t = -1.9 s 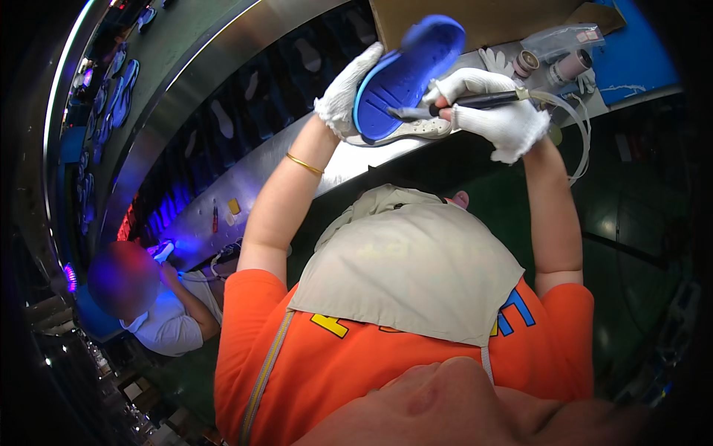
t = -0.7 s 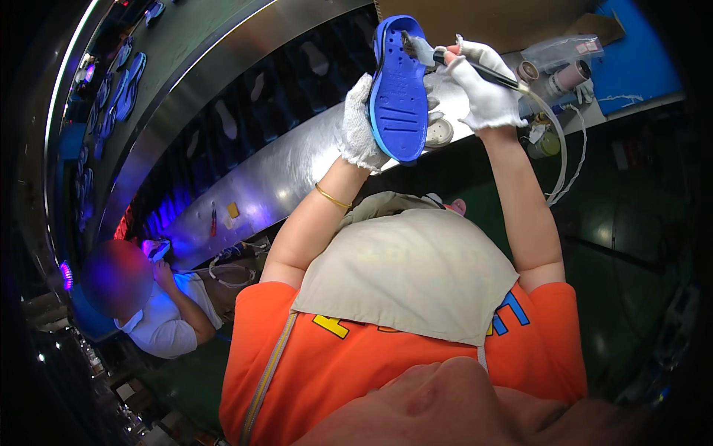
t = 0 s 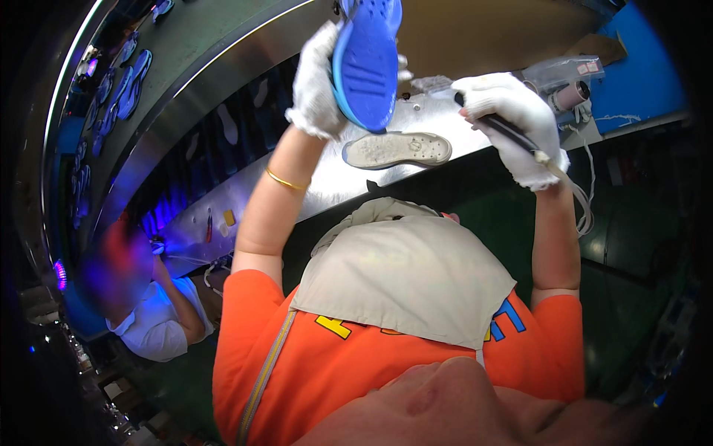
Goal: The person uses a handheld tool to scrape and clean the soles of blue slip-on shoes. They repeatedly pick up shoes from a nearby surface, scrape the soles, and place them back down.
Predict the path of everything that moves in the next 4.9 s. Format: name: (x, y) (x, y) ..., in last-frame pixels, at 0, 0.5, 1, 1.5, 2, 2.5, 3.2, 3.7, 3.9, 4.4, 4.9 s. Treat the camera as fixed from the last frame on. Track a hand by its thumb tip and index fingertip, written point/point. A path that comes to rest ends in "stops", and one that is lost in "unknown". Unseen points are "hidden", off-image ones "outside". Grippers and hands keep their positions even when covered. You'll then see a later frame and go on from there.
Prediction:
black-handled brush tool with hose: (499, 125) (476, 101) (420, 109) (472, 100) (456, 112) (434, 163) (449, 192) (439, 163) (429, 160) (434, 165) (423, 149)
blue shoe sole: (368, 58) outside outside hidden hidden hidden hidden hidden hidden hidden hidden
blue shoe sole: hidden (137, 69) (140, 68) (199, 65) (409, 143) (402, 149) (402, 159) (352, 118) (343, 113) (374, 111) (372, 118)
left hand: (331, 26)/(383, 27) outside (148, 58)/(132, 63) (196, 52)/(230, 28) (349, 103)/(399, 88) (347, 105)/(404, 103) (357, 131)/(418, 137) (286, 118)/(386, 87) (276, 117)/(370, 77) (316, 94)/(399, 81) (362, 70)/(391, 90)
right hand: (477, 119)/(474, 110) (460, 106)/(461, 93) (406, 113)/(404, 100) (459, 100)/(462, 88) (432, 114)/(437, 94) (421, 165)/(422, 150) (435, 196)/(435, 187) (419, 166)/(422, 157) (417, 159)/(418, 149) (419, 181)/(418, 170) (415, 159)/(409, 153)

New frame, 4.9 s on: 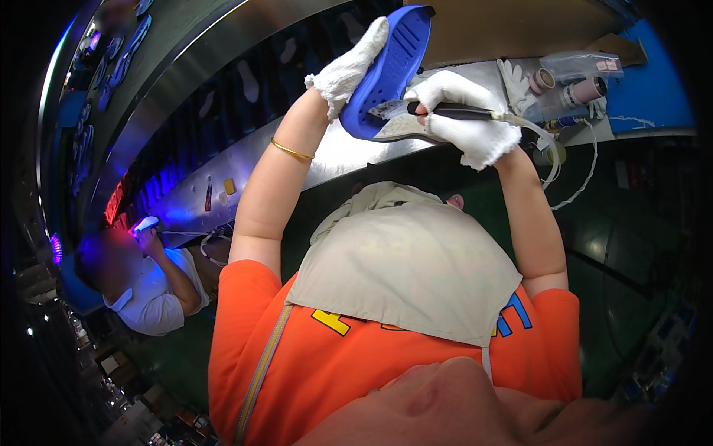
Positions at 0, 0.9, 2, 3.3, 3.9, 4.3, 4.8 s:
black-handled brush tool with hose: (440, 109) (465, 100) (434, 137) (443, 121) (430, 130) (441, 118) (452, 123)
blue shoe sole: (389, 74) (370, 99) (372, 79) (383, 55) (401, 61) (409, 87) (408, 98)
left hand: (381, 27)/(408, 53) (339, 64)/(390, 76) (316, 59)/(396, 56) (327, 39)/(405, 37) (358, 31)/(410, 47) (398, 50)/(419, 74) (392, 61)/(415, 82)
right hand: (431, 120)/(425, 112) (448, 104)/(451, 88) (417, 142)/(417, 128) (427, 131)/(426, 120) (420, 138)/(418, 129) (427, 131)/(421, 123) (439, 141)/(438, 130)

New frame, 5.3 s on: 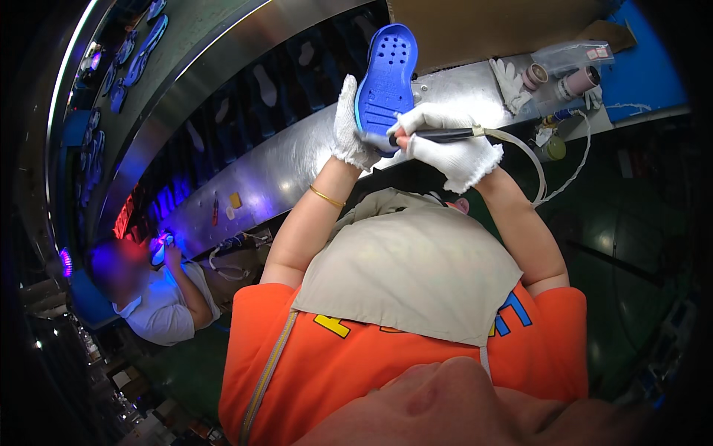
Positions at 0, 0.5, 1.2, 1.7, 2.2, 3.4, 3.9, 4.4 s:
black-handled brush tool with hose: (423, 136) (453, 97) (439, 112) (453, 111) (457, 120) (419, 125) (430, 93) (501, 67)
blue shoe sole: (385, 86) (395, 92) (387, 91) (387, 88) (394, 97) (401, 82) (399, 43) outside
left hand: (343, 77)/(397, 76) (351, 84)/(400, 77) (348, 76)/(395, 74) (345, 71)/(392, 69) (369, 71)/(399, 83) (377, 64)/(408, 76) (398, 68)/(403, 67) outside
right hand: (409, 136)/(406, 133) (434, 97)/(433, 87) (429, 112)/(427, 102) (442, 121)/(442, 113) (445, 120)/(444, 112) (446, 104)/(426, 104) (472, 78)/(446, 80) (534, 71)/(518, 62)

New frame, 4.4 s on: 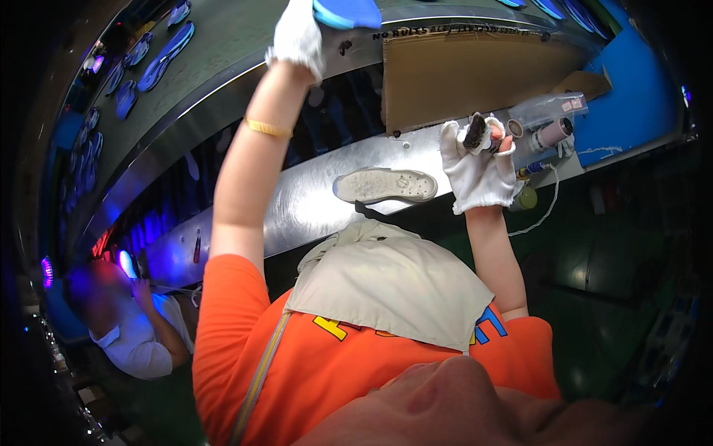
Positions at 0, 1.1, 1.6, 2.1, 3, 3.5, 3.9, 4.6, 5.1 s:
black-handled brush tool with hose: (488, 138) (433, 161) (461, 164) (432, 194) (448, 230) (434, 216) (434, 201) (422, 208) (428, 202)
blue shoe sole: hidden (197, 51) (355, 162) (401, 198) (403, 220) (370, 166) (359, 150) (387, 154) (379, 165)
left hand: outside (197, 48)/(184, 38) (311, 130)/(369, 126) (362, 172)/(400, 160) (370, 189)/(416, 197) (313, 157)/(403, 149) (293, 150)/(389, 126) (370, 126)/(399, 138) (385, 126)/(396, 142)
right hand: (515, 142)/(502, 134) (423, 167)/(428, 153) (447, 165)/(452, 151) (416, 193)/(423, 174) (434, 232)/(438, 223) (417, 219)/(423, 209) (421, 205)/(426, 193) (412, 218)/(410, 211) (419, 211)/(416, 204)

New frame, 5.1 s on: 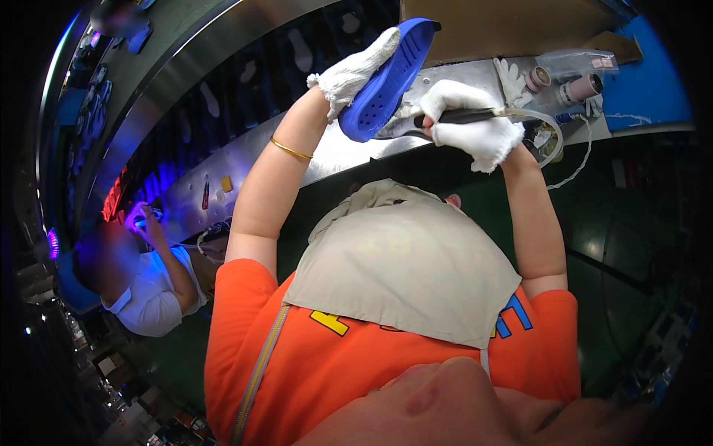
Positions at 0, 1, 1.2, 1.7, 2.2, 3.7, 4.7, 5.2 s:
black-handled brush tool with hose: (443, 118) (459, 94) (447, 110) (436, 121) (451, 113) (433, 125) (468, 111) (421, 128)
blue shoe sole: (389, 80) (405, 103) (398, 94) (375, 77) (387, 61) (405, 62) (409, 98) (381, 74)
left hand: (395, 36)/(407, 61) (365, 70)/(416, 68) (350, 65)/(412, 64) (328, 56)/(402, 52) (331, 56)/(404, 43) (369, 37)/(412, 51) (405, 56)/(422, 83) (345, 63)/(395, 63)
right hand: (434, 128)/(431, 120) (439, 96)/(444, 79) (428, 111)/(433, 95) (419, 128)/(421, 111) (434, 115)/(436, 103) (425, 134)/(423, 123) (458, 125)/(453, 115) (406, 132)/(404, 124)

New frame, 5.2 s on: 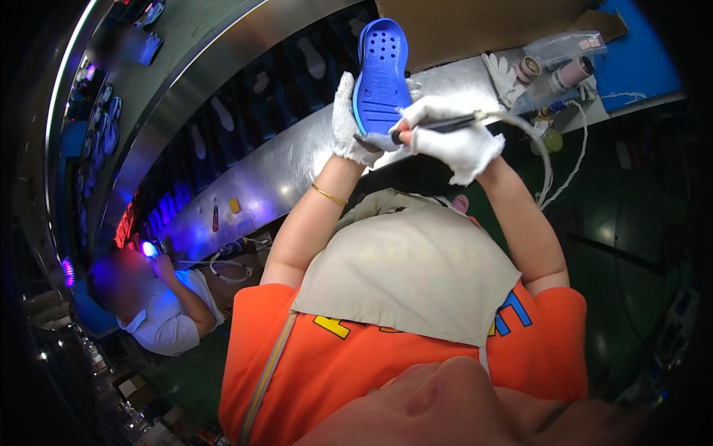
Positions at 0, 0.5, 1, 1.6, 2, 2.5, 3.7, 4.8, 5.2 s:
black-handled brush tool with hose: (423, 129) (436, 98) (445, 59) (443, 74) (407, 104) (472, 59) (447, 70) (406, 135) (441, 156)
blue shoe sole: (382, 83) (380, 86) (393, 90) (376, 84) (363, 70) outside outside hidden hidden
blue shoe sole: hidden hidden hidden hidden hidden hidden (218, 58) (372, 127) (388, 155)
left hand: (347, 75)/(394, 71) (337, 81)/(389, 74) (345, 80)/(403, 76) (338, 72)/(393, 70) (320, 61)/(377, 58) outside (204, 47)/(238, 18) (316, 93)/(372, 86) (347, 120)/(403, 128)
right hand: (410, 134)/(407, 127) (415, 101)/(413, 94) (418, 63)/(420, 53) (433, 82)/(427, 71) (407, 111)/(403, 102) (454, 62)/(464, 45) (434, 73)/(436, 53) (394, 138)/(393, 122) (422, 161)/(424, 151)

